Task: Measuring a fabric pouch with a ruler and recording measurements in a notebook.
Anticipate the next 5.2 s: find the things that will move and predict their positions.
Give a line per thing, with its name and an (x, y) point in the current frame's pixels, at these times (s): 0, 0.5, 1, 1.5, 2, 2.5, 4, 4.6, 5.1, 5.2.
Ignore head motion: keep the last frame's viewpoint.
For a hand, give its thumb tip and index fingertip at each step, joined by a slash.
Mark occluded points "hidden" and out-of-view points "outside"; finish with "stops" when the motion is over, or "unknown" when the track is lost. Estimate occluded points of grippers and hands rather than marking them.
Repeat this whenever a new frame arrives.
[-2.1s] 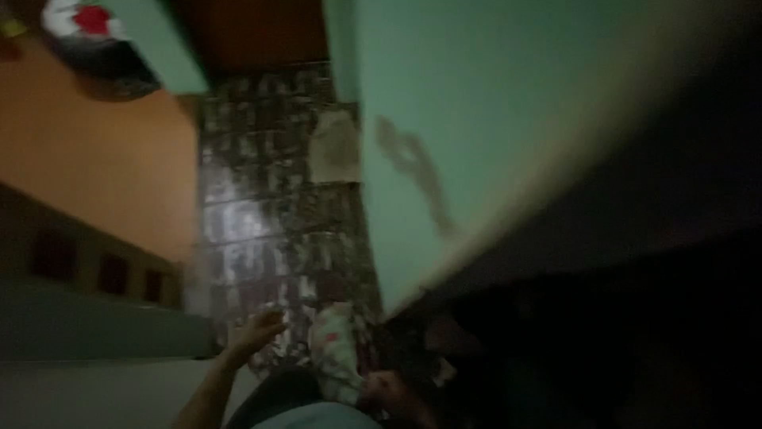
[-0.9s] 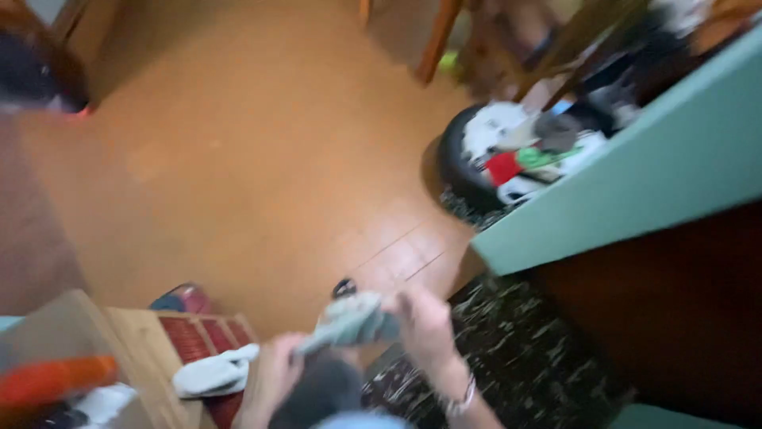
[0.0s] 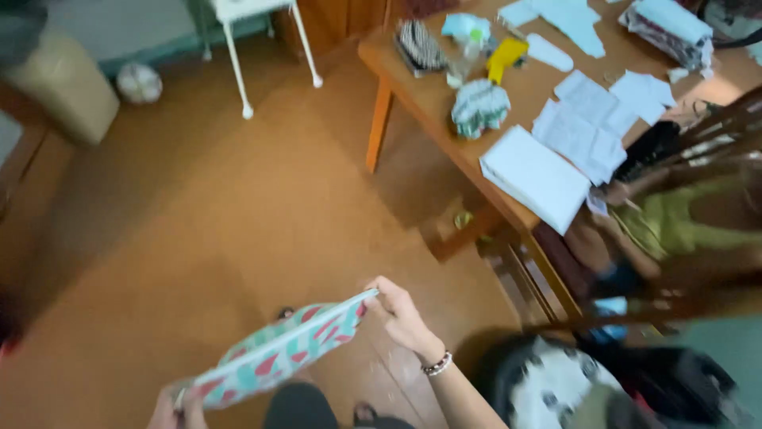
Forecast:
watermelon-print fabric pouch: (283, 352) (276, 44) outside outside outside outside outside stops
translucent teal ruler: hidden (492, 45) (492, 45) (492, 45) (492, 45) (492, 45) (508, 36) outside (546, 2) (547, 2)
left hand: (197, 389)/(200, 386) (217, 5)/(223, 25) outside outside outside outside outside/(561, 4) outside outside/(562, 3) outside
right hand: (367, 298)/(363, 300) (341, 52)/(340, 51) outside outside outside outside (516, 40)/(512, 47) outside/(554, 1) outside/(531, 20) (525, 3)/(526, 20)

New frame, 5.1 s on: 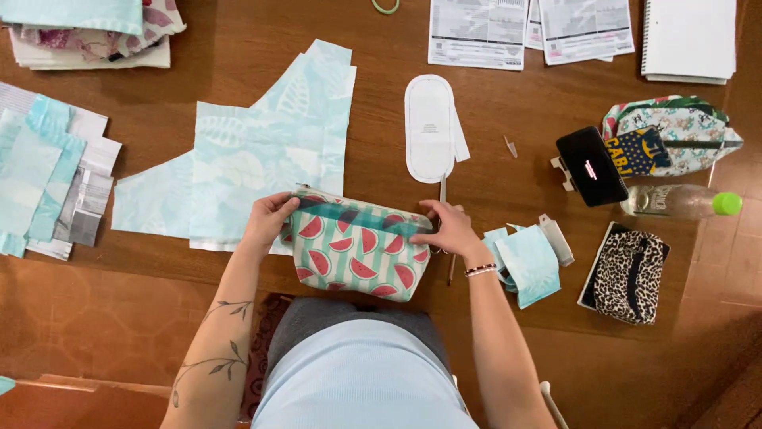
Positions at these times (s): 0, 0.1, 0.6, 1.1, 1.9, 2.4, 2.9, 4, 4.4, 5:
right hand: (411, 243)/(421, 206) (413, 243)/(421, 216) (408, 241)/(413, 231) (409, 241)/(412, 232) (430, 236)/(439, 213) (434, 230)/(439, 225) (432, 234)/(435, 219) (423, 246)/(426, 223) (431, 224)/(433, 217) (433, 224)/(443, 214)

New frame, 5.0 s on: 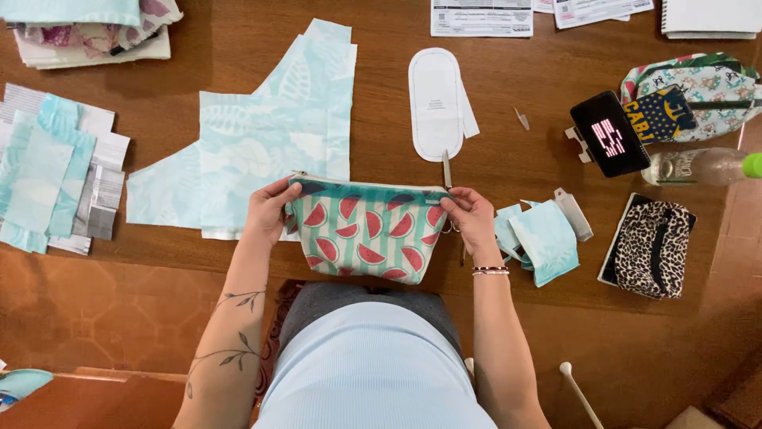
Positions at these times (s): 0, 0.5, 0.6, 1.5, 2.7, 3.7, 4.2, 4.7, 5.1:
watermelon-print fabric pouch: (366, 231) (365, 232) (366, 231) (366, 231) (369, 235) (348, 228) (345, 226) (354, 221) (352, 220)
translucent teal ruler: (369, 192) (369, 194) (369, 193) (369, 193) (493, 126) (391, 139) (388, 148) (411, 148) (397, 151)
left hand: (303, 186)/(295, 178) (301, 187)/(293, 179) (301, 189)/(293, 180) (300, 190)/(294, 180) (433, 216)/(410, 206) (288, 183)/(312, 174) (293, 179)/(302, 187) (307, 199)/(312, 198) (309, 213)/(307, 211)
right hand: (443, 201)/(452, 191) (446, 203)/(449, 191) (447, 204)/(450, 190) (446, 204)/(452, 189) (487, 209)/(492, 201) (388, 220)/(389, 211) (383, 225)/(387, 222) (392, 215)/(403, 203) (405, 209)/(409, 209)

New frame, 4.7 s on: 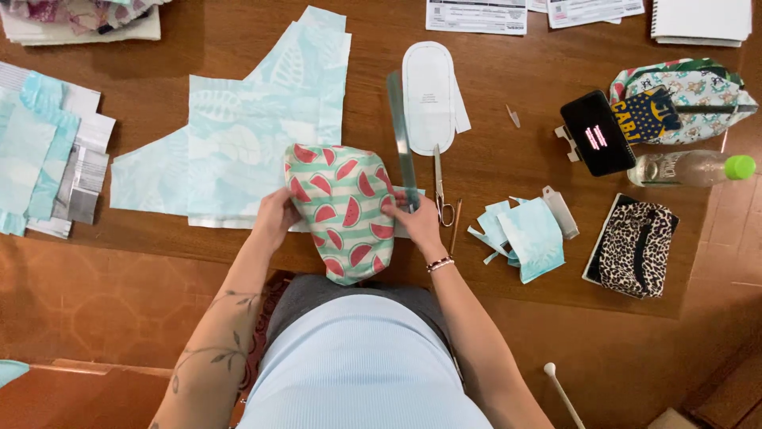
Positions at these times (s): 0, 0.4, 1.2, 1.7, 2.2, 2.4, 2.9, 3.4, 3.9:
translucent teal ruler: (402, 141) (388, 143) (369, 173) (354, 221) (356, 219) (324, 211) (405, 136) (433, 155) (344, 219)
left hand: (297, 189)/(301, 188) (297, 202)/(295, 200) (298, 212)/(284, 192) (285, 224)/(293, 210) (287, 213)/(292, 213) (246, 203)/(282, 194) (348, 221)/(309, 201) (331, 228)/(299, 212) (300, 220)/(298, 218)
right hand: (381, 207)/(393, 196) (394, 202)/(399, 202) (414, 206)/(405, 209) (400, 224)/(403, 226) (397, 222)/(403, 214) (372, 225)/(366, 213) (391, 195)/(409, 210) (384, 216)/(407, 215) (384, 225)/(406, 224)

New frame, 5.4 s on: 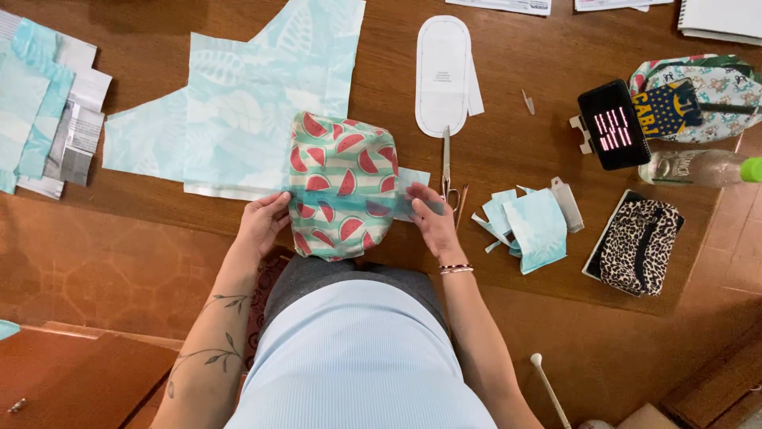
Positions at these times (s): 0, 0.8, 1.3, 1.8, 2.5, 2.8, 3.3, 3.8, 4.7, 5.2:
left hand: (290, 195)/(290, 195) (289, 193)/(293, 193) (288, 195)/(291, 197) (290, 191)/(288, 192) (292, 193)/(291, 193) (294, 192)/(292, 192) (294, 195)/(292, 193) (294, 194)/(291, 192) (298, 190)/(294, 190) (307, 194)/(298, 186)
right hand: (411, 201)/(414, 184) (378, 212)/(388, 190) (390, 208)/(396, 195) (391, 204)/(397, 195) (391, 205)/(402, 192) (388, 205)/(406, 186) (394, 207)/(410, 212) (390, 203)/(397, 196) (387, 198)/(394, 194) (392, 195)/(403, 195)

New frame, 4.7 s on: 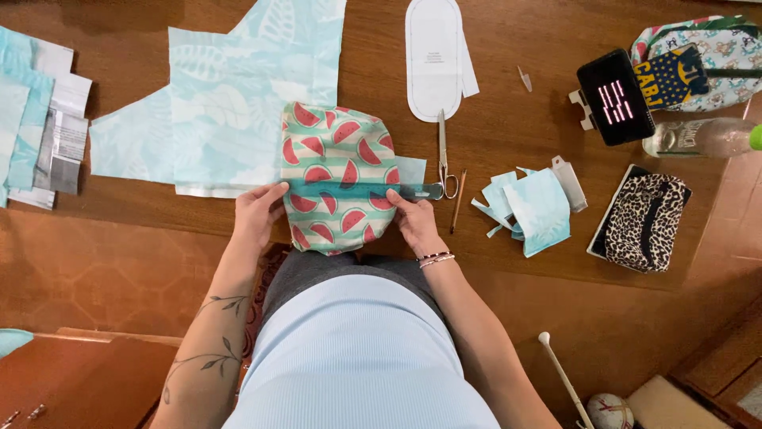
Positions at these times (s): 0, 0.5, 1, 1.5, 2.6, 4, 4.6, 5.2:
translucent teal ruler: (363, 189) (365, 188) (365, 190) (366, 190) (366, 189) (365, 190) (401, 182) (437, 147)
left hand: (290, 185)/(287, 185) (300, 189)/(290, 181) (296, 191)/(268, 175) (296, 190)/(267, 184) (296, 188)/(265, 188) (294, 187)/(271, 190) (280, 177)/(284, 173) (318, 244)/(309, 208)
right hand: (382, 188)/(390, 183) (387, 184)/(398, 184) (385, 184)/(400, 188) (390, 186)/(402, 186) (390, 187)/(401, 185) (386, 187)/(396, 183) (434, 175)/(435, 180) (465, 174)/(463, 176)

